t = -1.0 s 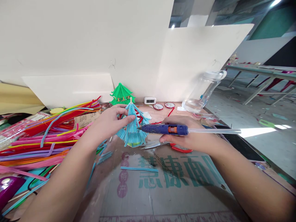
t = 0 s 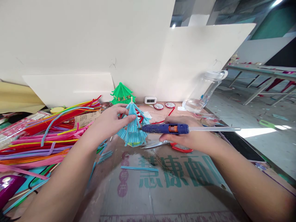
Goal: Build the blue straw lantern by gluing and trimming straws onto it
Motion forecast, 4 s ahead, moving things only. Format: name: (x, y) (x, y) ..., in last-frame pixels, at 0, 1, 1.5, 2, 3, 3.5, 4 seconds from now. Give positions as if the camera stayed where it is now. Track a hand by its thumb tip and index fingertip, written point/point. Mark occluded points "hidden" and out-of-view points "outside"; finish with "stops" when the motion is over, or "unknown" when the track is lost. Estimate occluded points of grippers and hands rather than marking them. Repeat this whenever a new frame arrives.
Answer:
blue hot glue gun: (166, 128) (167, 126) (166, 131) (168, 128) (155, 108) stops
short blue straw: (139, 168) (139, 168) (139, 168) (139, 168) (139, 168) (137, 169) (147, 133)
left hand: (137, 115)/(133, 122) (137, 116)/(132, 123) (137, 116)/(133, 122) (137, 115)/(132, 123) (127, 113)/(126, 120) (125, 112)/(126, 115) (130, 110)/(128, 117)
right hand: (159, 138)/(164, 131) (158, 136)/(167, 131) (160, 138)/(166, 132) (161, 137)/(167, 129) (159, 113)/(162, 109) (135, 181)/(137, 170) (144, 138)/(146, 141)

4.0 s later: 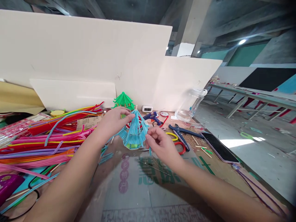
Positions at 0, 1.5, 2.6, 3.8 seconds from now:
short blue straw: (147, 135) (142, 145) (141, 140) (141, 141)
left hand: (135, 115)/(132, 120) (141, 120)/(133, 126) stops

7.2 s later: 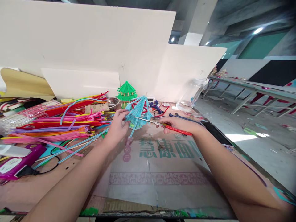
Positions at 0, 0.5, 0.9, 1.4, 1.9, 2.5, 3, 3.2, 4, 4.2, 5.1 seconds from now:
red and yellow scissors: (164, 126) (163, 125) (162, 125) (158, 134) stops
short blue straw: (135, 125) (136, 125) (130, 134) (108, 156) stops
left hand: (128, 121)/(132, 114) (129, 122)/(133, 114) (129, 121)/(132, 113) (124, 120)/(128, 112) (128, 116)/(124, 109) (125, 114)/(123, 107) (134, 92)/(129, 100) (138, 94)/(134, 101) (138, 96)/(137, 102) (138, 94)/(136, 104) (142, 99)/(141, 105)
right hand: (162, 132)/(159, 129) (161, 132)/(158, 130) (159, 131)/(156, 129) (163, 141)/(154, 132) (159, 122)/(157, 123) (160, 121)/(159, 123) (161, 121)/(160, 124) (161, 121)/(159, 124) (160, 121)/(158, 123) (160, 121)/(158, 123) (159, 108)/(157, 113)

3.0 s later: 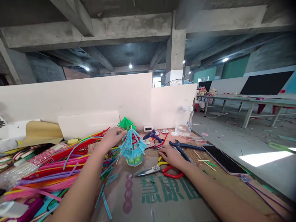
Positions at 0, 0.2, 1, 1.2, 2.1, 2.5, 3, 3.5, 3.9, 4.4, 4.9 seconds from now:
blue straw lantern: (133, 147) (134, 145) (133, 145) (133, 145) (136, 146) (137, 149) (140, 149) (140, 149) (141, 149) (141, 147) (140, 147)
left hand: (128, 130)/(125, 136) (132, 131)/(130, 136) (132, 132)/(133, 137) (132, 131)/(132, 138) (136, 135)/(136, 139) (137, 136)/(136, 140) (139, 140)/(138, 144) (140, 141)/(140, 143) (140, 141)/(140, 144) (138, 137)/(138, 140) (135, 135)/(135, 136)
right hand: (160, 152)/(159, 155) (159, 151)/(159, 154) (158, 152)/(158, 154) (158, 151)/(158, 154) (153, 141)/(152, 145) (137, 137)/(138, 139) (139, 140)/(139, 142) (142, 138)/(143, 142) (141, 140)/(142, 142) (147, 135)/(146, 136) (148, 139)/(146, 139)

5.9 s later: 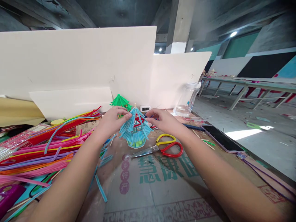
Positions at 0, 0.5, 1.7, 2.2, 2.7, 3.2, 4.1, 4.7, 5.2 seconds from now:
long blue straw: hidden hidden hidden hidden hidden hidden (97, 173) (151, 157) (151, 157)
left hand: (133, 114)/(131, 117) (134, 115)/(133, 123) (133, 116)/(131, 120) (130, 114)/(130, 117) (111, 103)/(109, 112) (100, 103)/(104, 103) (102, 99)/(106, 100) (127, 112)/(130, 110) (132, 112)/(133, 106)
right hand: (147, 119)/(146, 118) (147, 120)/(146, 118) (148, 121)/(145, 120) (148, 121)/(146, 120) (162, 111)/(161, 113) (116, 173)/(110, 174) (90, 155)/(86, 152) (132, 136)/(131, 135) (141, 123)/(137, 132)

